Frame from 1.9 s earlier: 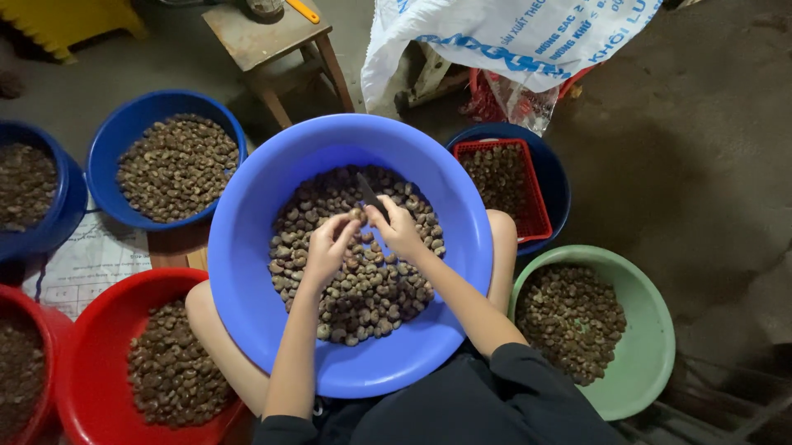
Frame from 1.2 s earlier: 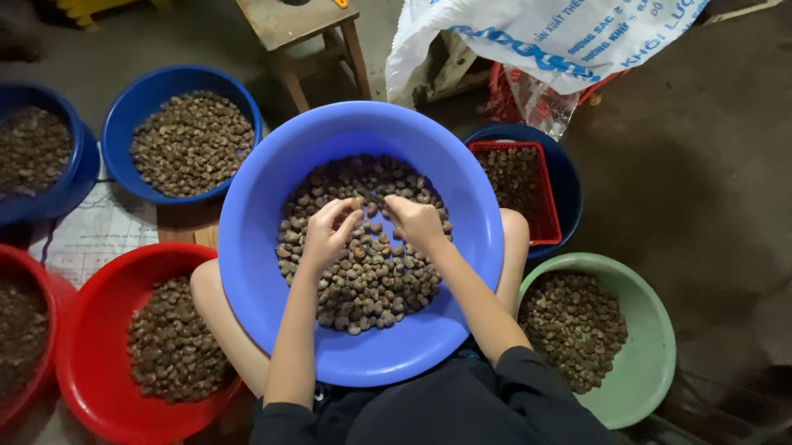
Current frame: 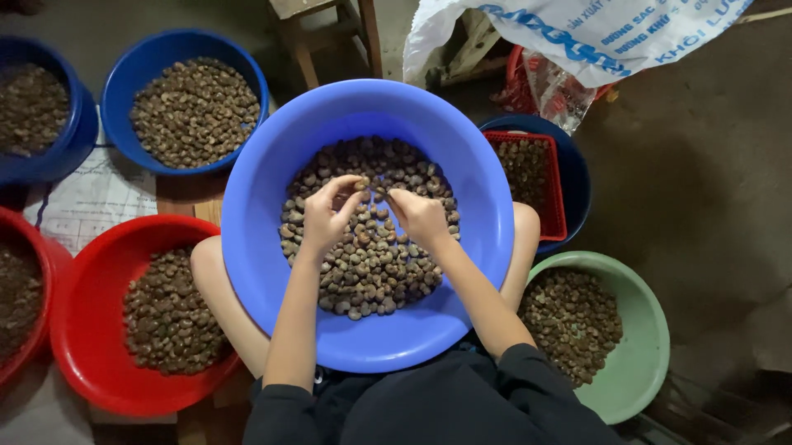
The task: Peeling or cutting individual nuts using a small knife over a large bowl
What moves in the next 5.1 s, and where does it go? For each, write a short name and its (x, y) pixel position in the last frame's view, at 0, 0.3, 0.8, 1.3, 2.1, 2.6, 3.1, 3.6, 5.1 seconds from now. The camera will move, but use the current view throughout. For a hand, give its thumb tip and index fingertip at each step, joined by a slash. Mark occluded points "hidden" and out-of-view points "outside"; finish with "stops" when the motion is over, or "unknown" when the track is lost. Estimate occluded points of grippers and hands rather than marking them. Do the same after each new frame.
small black knife: (382, 192) (393, 182) (397, 180) (398, 182) (409, 177) (406, 188) (569, 155) (414, 162) (390, 186)
cashew nut: (363, 183) (379, 202) (375, 185) (376, 186) (386, 185) (394, 197) (526, 157) hidden hidden
left hand: (366, 195)/(362, 183) (382, 213)/(380, 200) (373, 194)/(379, 196) (377, 197)/(376, 193) (383, 196)/(388, 189) (386, 206)/(387, 200) (358, 219)/(359, 216) (374, 212)/(365, 203) (367, 197)/(375, 194)
right hand: (391, 200)/(388, 195) (384, 199)/(383, 193) (403, 193)/(401, 186) (404, 197)/(403, 190) (401, 186)/(397, 191) (406, 190)/(405, 191) (548, 149)/(559, 139) (403, 176)/(407, 177) (395, 191)/(393, 191)

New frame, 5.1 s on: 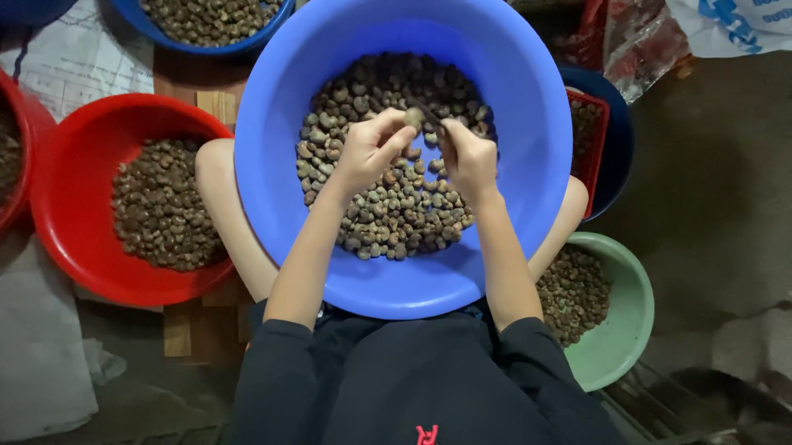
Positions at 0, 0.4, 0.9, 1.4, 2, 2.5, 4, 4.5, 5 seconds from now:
small black knife: (434, 122) (453, 113) (429, 121) (439, 114) (423, 137) (453, 121) (449, 91) (437, 116) (429, 121)
cashew nut: (413, 117) (428, 139) (396, 108) (419, 138) (412, 131) (427, 135) hidden hidden hidden
cashew nut: hidden hidden hidden hidden hidden hidden (436, 101) (418, 107) (413, 109)
left hand: (410, 131)/(419, 128) (422, 153)/(425, 133) (396, 121)/(397, 105) (418, 150)/(419, 131) (408, 139)/(414, 133) (422, 152)/(422, 137) (415, 127)/(413, 110) (421, 123)/(427, 115) (413, 124)/(413, 115)
right hand: (439, 129)/(437, 129) (433, 130)/(431, 129) (436, 132)/(432, 120) (424, 132)/(424, 127) (425, 134)/(426, 134) (427, 135)/(437, 126) (436, 109)/(436, 106) (444, 121)/(439, 122) (441, 128)/(444, 129)

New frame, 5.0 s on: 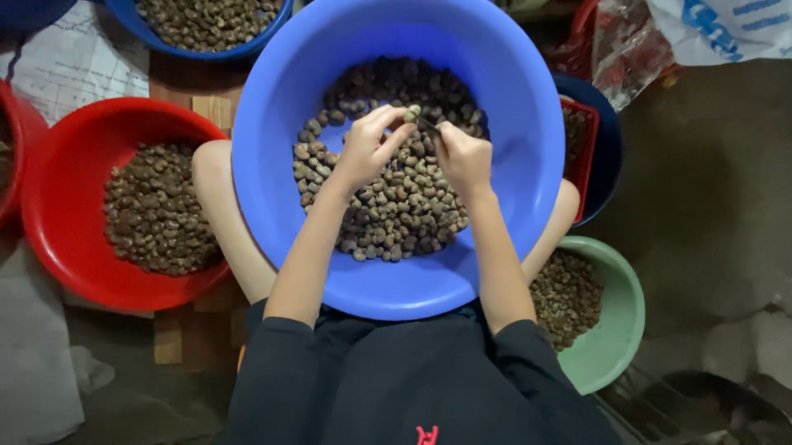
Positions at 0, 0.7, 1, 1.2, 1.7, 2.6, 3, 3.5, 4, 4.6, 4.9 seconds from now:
small black knife: (427, 125) (439, 113) (420, 109) (417, 116) (451, 108) (442, 120) (447, 114) (444, 131) (600, 126) (452, 113) (454, 110)
cashew nut: (412, 112) (417, 122) (395, 108) (405, 117) (425, 130) (418, 144) (421, 125) (421, 131) (573, 97) hidden hidden
left hand: (411, 127)/(411, 119) (416, 134)/(416, 120) (396, 122)/(396, 109) (403, 130)/(403, 117) (425, 143)/(426, 126) (422, 159)/(420, 145) (422, 138)/(424, 126) (421, 144)/(422, 132) (401, 134)/(406, 126) (431, 143)/(427, 135) (428, 143)/(436, 152)
right hand: (438, 132)/(441, 133) (430, 121)/(430, 130) (429, 126)/(432, 132) (426, 131)/(432, 140) (433, 127)/(432, 130) (423, 138)/(428, 138) (434, 129)/(431, 127) (441, 133)/(442, 132) (571, 105)/(599, 99) (434, 132)/(433, 129) (438, 131)/(434, 131)

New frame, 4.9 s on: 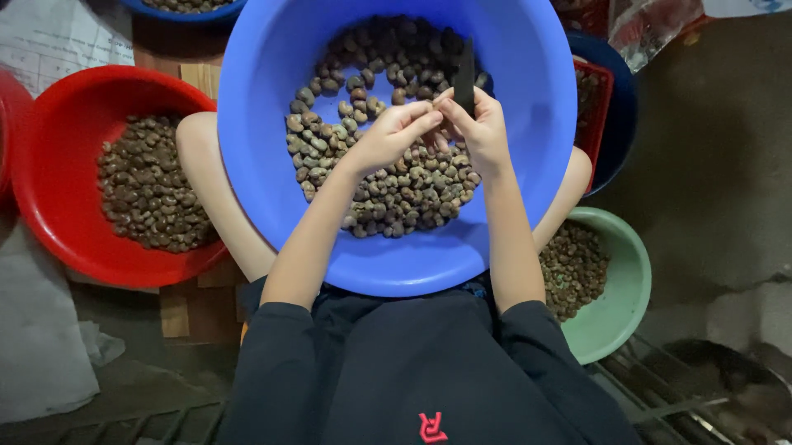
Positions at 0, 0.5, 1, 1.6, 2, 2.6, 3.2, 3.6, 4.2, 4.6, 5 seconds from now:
small black knife: (464, 79) (443, 98) (444, 104) (452, 89) (453, 85) (432, 98) (454, 77) (440, 111) (545, 76) (560, 75) (454, 81)
cashew nut: (438, 109) (424, 88) (424, 82) (428, 93) (431, 107) (407, 78) (428, 110) (439, 117) hidden hidden hidden
left hand: (435, 116)/(444, 126) (422, 101)/(430, 98) (417, 96)/(430, 90) (423, 107)/(421, 87) (429, 123)/(429, 101) (406, 92)/(406, 76) (433, 121)/(431, 108) (414, 120)/(411, 109) (437, 120)/(428, 109) (436, 117)/(437, 105) (425, 91)/(420, 66)
right hand: (446, 103)/(442, 103) (449, 105)/(449, 108) (451, 109)/(448, 107) (458, 103)/(464, 112) (444, 105)/(442, 120) (440, 109)/(443, 110) (438, 101)/(432, 103) (443, 108)/(447, 120) (525, 87)/(535, 73) (541, 67)/(575, 57) (433, 107)/(438, 93)

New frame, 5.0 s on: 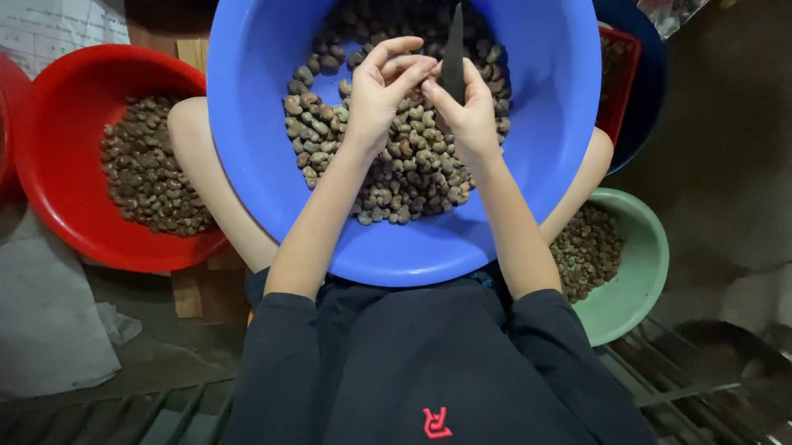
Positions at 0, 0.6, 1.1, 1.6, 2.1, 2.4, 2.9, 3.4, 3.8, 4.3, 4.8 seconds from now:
small black knife: (453, 57) (439, 60) (435, 77) (456, 55) (481, 57) (464, 63) (462, 60) (473, 57) (445, 72) (631, 75) (663, 72)
cashew nut: (432, 69) (418, 55) (415, 52) (424, 67) (447, 78) (429, 63) (425, 72) (432, 72) (432, 81) (591, 47) hidden
left hand: (421, 68)/(417, 41) (413, 72)/(422, 58) (402, 68)/(413, 52) (421, 85)/(422, 71) (405, 88)/(425, 86) (419, 74)/(424, 59) (414, 84)/(422, 65) (425, 88)/(434, 74) (428, 95)/(434, 93) (467, 160)/(459, 135) (423, 103)/(415, 85)
right hand: (431, 86)/(436, 70) (451, 75)/(455, 75) (443, 85)/(445, 77) (446, 74)/(449, 80) (456, 76)/(449, 73) (450, 78)/(444, 72) (459, 82)/(456, 77) (455, 81)/(448, 77) (454, 76)/(455, 84) (621, 64)/(624, 54) (644, 71)/(682, 74)

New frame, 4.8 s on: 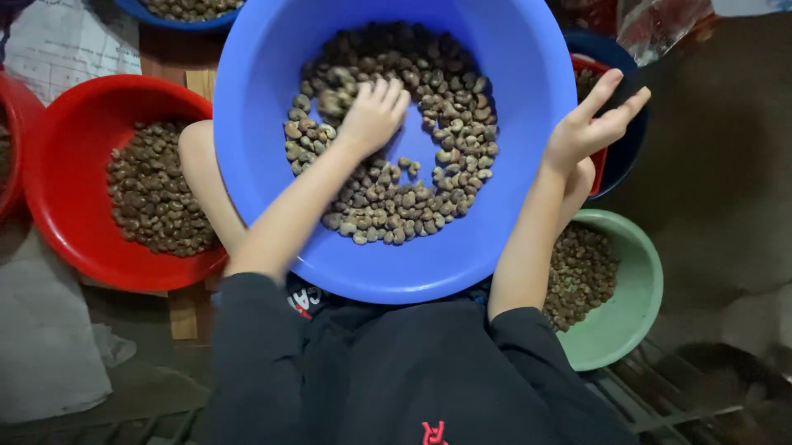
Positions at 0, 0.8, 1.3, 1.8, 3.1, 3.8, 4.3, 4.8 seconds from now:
small black knife: (634, 84) (615, 74) (585, 72) (556, 72) (441, 94) (467, 83) (446, 101) (446, 95)
cashew nut: hidden hidden hidden hidden (412, 82) (440, 118) (422, 95) (423, 97)
left hand: (409, 114)/(401, 97) (381, 106)/(375, 74) (422, 225)/(414, 227) (420, 133)/(419, 123) (406, 94)/(405, 72) (428, 125)/(434, 130) (412, 103)/(423, 112) (417, 108)/(426, 108)
right hand: (614, 83)/(652, 86) (599, 76)/(589, 82) (575, 65)/(572, 75) (542, 65)/(545, 74) (448, 110)/(452, 107) (447, 119)/(443, 109) (453, 109)/(452, 107) (448, 109)/(448, 111)

